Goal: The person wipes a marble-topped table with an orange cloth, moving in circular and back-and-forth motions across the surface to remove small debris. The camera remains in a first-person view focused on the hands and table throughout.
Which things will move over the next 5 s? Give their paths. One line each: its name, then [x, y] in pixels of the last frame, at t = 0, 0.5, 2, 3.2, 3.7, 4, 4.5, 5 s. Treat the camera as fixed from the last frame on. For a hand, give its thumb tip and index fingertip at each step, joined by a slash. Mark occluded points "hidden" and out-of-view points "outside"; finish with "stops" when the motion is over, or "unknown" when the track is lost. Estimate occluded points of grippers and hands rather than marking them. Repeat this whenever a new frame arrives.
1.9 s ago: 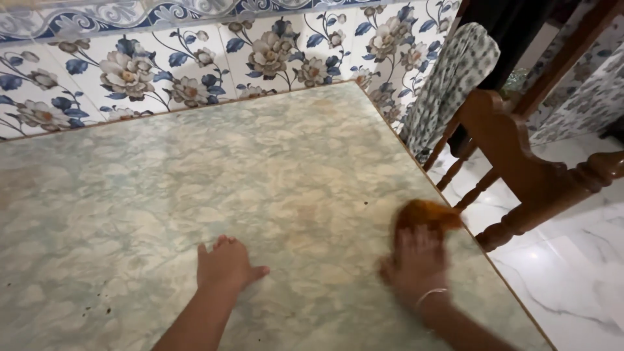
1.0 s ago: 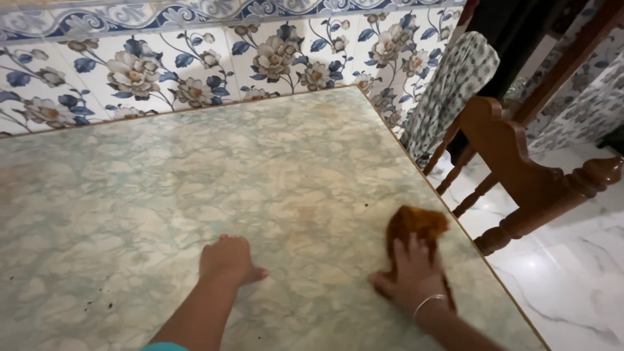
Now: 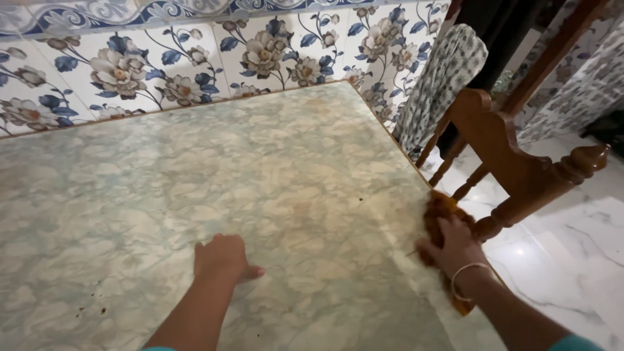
orange cloth: [449, 229] [306, 266] [437, 217] [498, 292] [407, 306] [509, 316] [317, 342] [279, 288]
left hand: [263, 275]/[234, 253] [261, 279]/[231, 273] [258, 278]/[231, 261] [278, 330]/[267, 289] [278, 335]/[262, 324] [284, 330]/[271, 306] [255, 332]/[249, 294] outside/[94, 343]
right hand: [416, 242]/[439, 218] [280, 339]/[293, 280] [412, 232]/[430, 210] [461, 302]/[490, 281] [384, 342]/[397, 304] [465, 324]/[498, 306] outside/[302, 350] [242, 332]/[266, 284]

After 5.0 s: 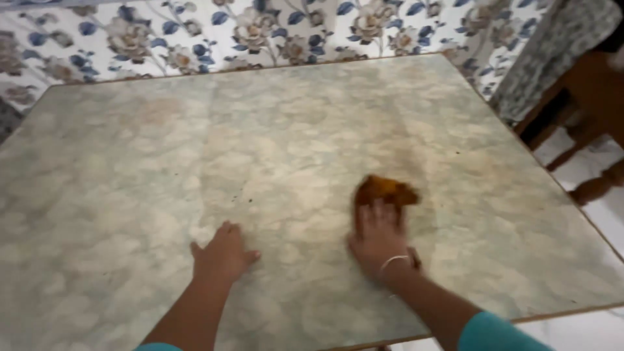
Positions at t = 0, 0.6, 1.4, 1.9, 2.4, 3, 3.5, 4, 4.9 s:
orange cloth: [381, 207] [393, 186] [376, 146] [267, 142] [262, 128] [340, 117] [253, 165] [269, 185] [268, 236]
left hand: [258, 255]/[234, 227] [255, 262]/[232, 227] [225, 213]/[209, 184] [222, 184]/[220, 164] [208, 185]/[192, 168] [213, 188]/[194, 160] [190, 201]/[170, 181] [185, 247]/[160, 229] [206, 289]/[167, 244]
right hand: [349, 235]/[367, 205] [374, 208]/[388, 183] [356, 160]/[370, 145] [266, 168]/[264, 150] [247, 155]/[252, 133] [320, 133]/[335, 119] [254, 199]/[255, 175] [245, 224]/[257, 191] [244, 291]/[255, 246]

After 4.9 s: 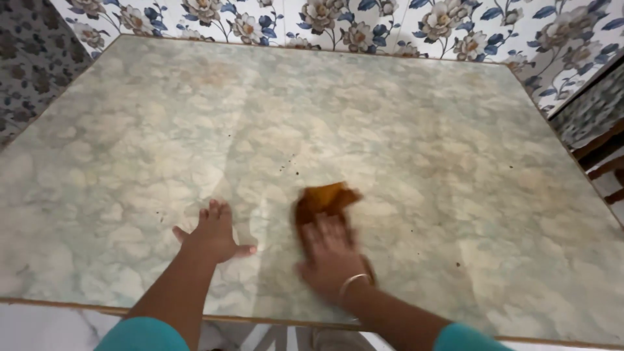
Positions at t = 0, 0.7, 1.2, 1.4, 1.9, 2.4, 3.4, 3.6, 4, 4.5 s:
orange cloth: [325, 217] [404, 240] [283, 254] [234, 257] [135, 266] [124, 202] [224, 157] [226, 177] [115, 264] [106, 266]
left hand: [254, 254]/[224, 203] [255, 251]/[227, 205] [245, 220]/[223, 209] [218, 207]/[205, 203] [85, 280]/[77, 274] [43, 284]/[44, 290] [22, 282]/[38, 283] [24, 274]/[66, 282] [27, 274]/[37, 283] [13, 276]/[37, 303]
right hand: [294, 265]/[308, 224] [395, 301]/[395, 249] [281, 329]/[274, 270] [230, 335]/[224, 278] [122, 341]/[117, 288] [117, 243]/[119, 211] [220, 196]/[221, 174] [207, 215]/[216, 182] [122, 316]/[112, 281] [86, 322]/[84, 285]

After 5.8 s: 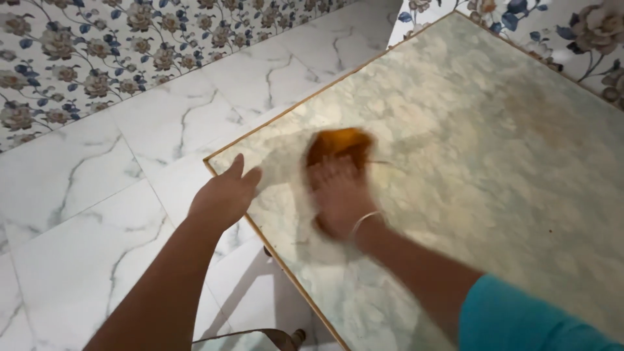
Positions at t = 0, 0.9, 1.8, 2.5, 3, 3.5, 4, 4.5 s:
orange cloth: [337, 164] [410, 155] [440, 176] [458, 144] [545, 135] [547, 114] [445, 68] [529, 58]
left hand: [254, 195]/[255, 170] [305, 172]/[286, 143] [396, 186]/[378, 147] [401, 167]/[382, 145] [425, 120]/[414, 117] [442, 78]/[429, 85] [463, 93]/[452, 63] [464, 106]/[453, 69]
right hand: [318, 217]/[313, 170] [382, 176]/[385, 150] [415, 200]/[415, 170] [436, 162]/[441, 136] [498, 154]/[516, 129] [507, 125]/[510, 113] [436, 103]/[428, 76] [501, 60]/[511, 47]

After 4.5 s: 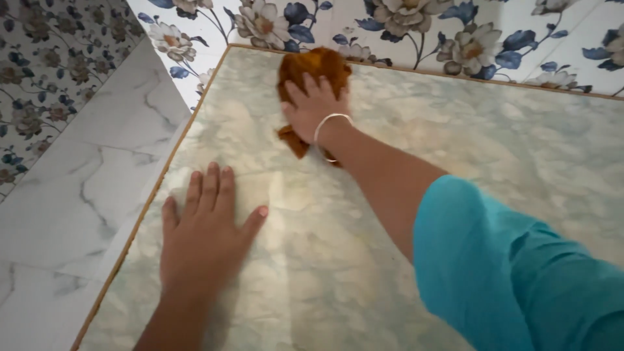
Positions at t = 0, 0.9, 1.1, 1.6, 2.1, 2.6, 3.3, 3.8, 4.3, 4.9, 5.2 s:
orange cloth: [313, 88] [254, 156] [379, 136] [443, 162] [581, 133] [617, 188] [558, 178] [561, 171] [555, 172] [544, 208] [621, 261]
left hand: [262, 210]/[225, 165] [217, 205]/[192, 173] [224, 207]/[204, 181] [449, 170]/[416, 140] [467, 196]/[440, 152] [453, 191]/[424, 149] [446, 183]/[420, 148] [448, 180]/[423, 146] [449, 180]/[421, 142] [401, 219]/[379, 187] [386, 264]/[357, 227]
right hand: [285, 105]/[290, 81] [240, 201]/[228, 164] [361, 176]/[360, 146] [420, 207]/[414, 161] [555, 149]/[553, 139] [564, 187]/[589, 163] [518, 187]/[525, 162] [528, 173]/[533, 154] [514, 173]/[526, 152] [509, 245]/[522, 207] [564, 272]/[578, 253]

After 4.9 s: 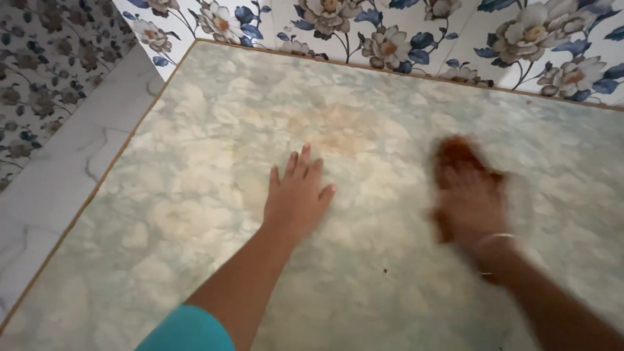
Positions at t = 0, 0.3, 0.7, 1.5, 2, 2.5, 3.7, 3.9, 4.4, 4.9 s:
orange cloth: [464, 180] [528, 226] [358, 253] [398, 251] [493, 229] [515, 219] [397, 251] [424, 258] [434, 274] outside
left hand: [333, 187]/[318, 161] [315, 226]/[295, 195] [309, 233]/[292, 200] [310, 233]/[293, 199] [320, 237]/[301, 203] [318, 236]/[298, 202] [315, 240]/[297, 206] [315, 239]/[297, 205] [311, 239]/[293, 206] [329, 239]/[307, 203]
right hand: [435, 213]/[447, 180] [483, 237]/[497, 222] [333, 302]/[333, 252] [367, 294]/[369, 258] [444, 234]/[465, 206] [483, 233]/[493, 207] [357, 284]/[373, 242] [409, 316]/[410, 262] [386, 306]/[405, 260] [600, 312]/outside

